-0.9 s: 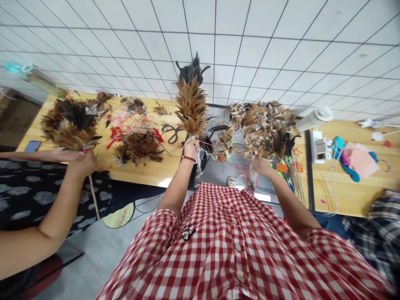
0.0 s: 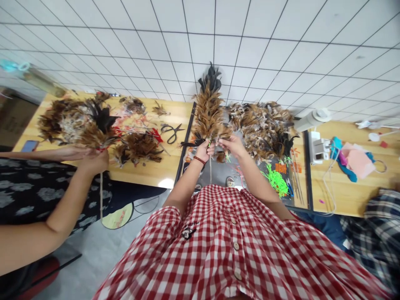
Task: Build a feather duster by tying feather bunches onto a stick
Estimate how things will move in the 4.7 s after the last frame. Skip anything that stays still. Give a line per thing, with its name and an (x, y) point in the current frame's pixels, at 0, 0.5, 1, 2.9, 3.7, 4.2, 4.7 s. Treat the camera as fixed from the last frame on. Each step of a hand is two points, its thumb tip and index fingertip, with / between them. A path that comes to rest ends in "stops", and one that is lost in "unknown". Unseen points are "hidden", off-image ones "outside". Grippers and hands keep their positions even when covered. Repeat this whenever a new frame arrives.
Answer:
feather duster on a stick: (209, 112) (212, 110) (211, 110) (192, 102) (186, 99) (202, 108) (213, 107)
thin binding string: hidden hidden (214, 147) (226, 162) hidden hidden hidden
brown feather bunch: hidden hidden hidden hidden (227, 145) (245, 135) (221, 131)
left hand: (211, 138)/(210, 143) (212, 133)/(214, 143) (209, 135)/(208, 143) (196, 134)/(194, 139) (203, 134)/(205, 138) (213, 135)/(214, 141) (216, 135)/(216, 143)
right hand: (219, 141)/(220, 140) (212, 138)/(215, 138) (214, 144)/(218, 148) (253, 177)/(252, 181) (225, 154)/(231, 157) (237, 143)/(238, 144) (212, 141)/(215, 141)

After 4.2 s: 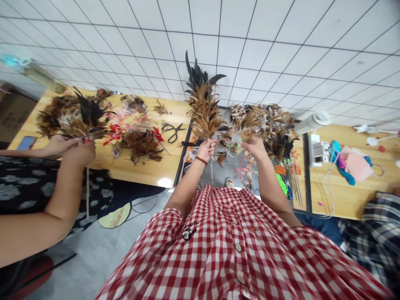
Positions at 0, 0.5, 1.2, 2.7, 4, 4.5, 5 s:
feather duster on a stick: (204, 108) (214, 107) (216, 105) (221, 109) (210, 115) (203, 108) (196, 112)
thin binding string: hidden hidden (217, 142) (229, 156) (219, 153) (217, 147) hidden
brown feather bunch: (246, 136) (222, 131) hidden hidden hidden hidden hidden
left hand: (213, 136)/(214, 141) (217, 135)/(216, 143) (209, 137)/(211, 140) (202, 138)/(199, 142) (212, 140)/(210, 147) (208, 142)/(204, 146) (204, 139)/(205, 144)
right hand: (238, 144)/(239, 145) (213, 141)/(216, 141) (221, 139)/(223, 145) (257, 169)/(258, 171) (223, 146)/(224, 153) (223, 149)/(222, 155) (227, 144)/(227, 144)

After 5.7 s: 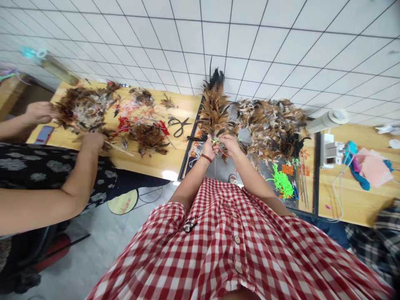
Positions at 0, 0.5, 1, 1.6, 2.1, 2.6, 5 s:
feather duster on a stick: (214, 108) (216, 108) (221, 98) (243, 142) (243, 153) (247, 135) (214, 97)
thin binding string: hidden hidden (217, 133) (215, 129) hidden hidden (228, 138)
left hand: (213, 132)/(215, 141) (220, 135)/(218, 142) (215, 132)/(212, 137) (217, 141)/(217, 142) (215, 150)/(214, 149) (210, 142)/(205, 141) (214, 130)/(214, 135)
right hand: (213, 137)/(220, 140) (215, 138)/(219, 140) (216, 137)/(222, 136) (220, 127)/(220, 128) (233, 138)/(233, 138) (267, 152)/(269, 154) (252, 138)/(252, 136)

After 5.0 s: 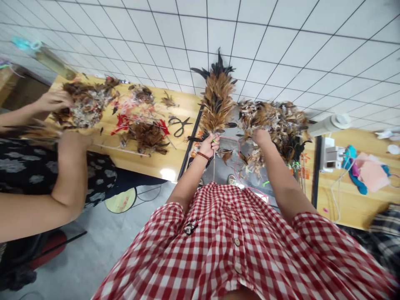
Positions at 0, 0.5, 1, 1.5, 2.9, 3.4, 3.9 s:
feather duster on a stick: (217, 98) (225, 105) (224, 106) (222, 104) (229, 107) (198, 97) (203, 96)
thin binding string: (230, 140) (227, 140) (224, 140) (222, 141) (237, 145) (236, 145) (230, 145)
brown feather bunch: (250, 132) (227, 133) (225, 131) hidden hidden hidden hidden
left hand: (216, 132)/(216, 137) (221, 134)/(218, 140) (223, 137)/(219, 143) (221, 138)/(216, 140) (205, 138)/(197, 140) (196, 129)/(196, 134) (200, 132)/(200, 137)
right hand: (254, 140)/(254, 138) (221, 140)/(226, 141) (219, 141)/(223, 143) (223, 142)/(224, 146) (269, 153)/(268, 155) (277, 165)/(273, 167) (255, 174)/(251, 170)

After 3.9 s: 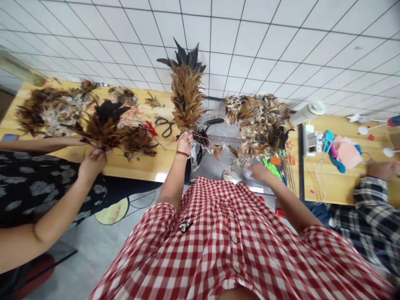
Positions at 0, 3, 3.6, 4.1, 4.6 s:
feather duster on a stick: (186, 93) (136, 62) (144, 62) (220, 80) (236, 79)
brown feather bunch: hidden hidden (217, 107) (226, 113) (230, 112)
left hand: (188, 129)/(188, 134) (156, 109)/(161, 113) (171, 111)/(176, 114) (218, 120)/(216, 126) (228, 120)/(223, 127)

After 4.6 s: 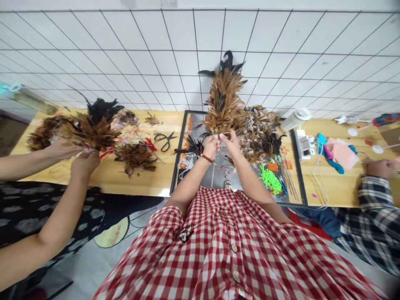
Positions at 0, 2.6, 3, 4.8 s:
feather duster on a stick: (224, 98) (204, 104) (228, 86) (230, 111)
left hand: (220, 133)/(217, 140) (208, 138)/(210, 144) (221, 127)/(223, 132) (217, 143)/(213, 145)
right hand: (218, 136)/(221, 139) (235, 168)/(237, 170) unknown

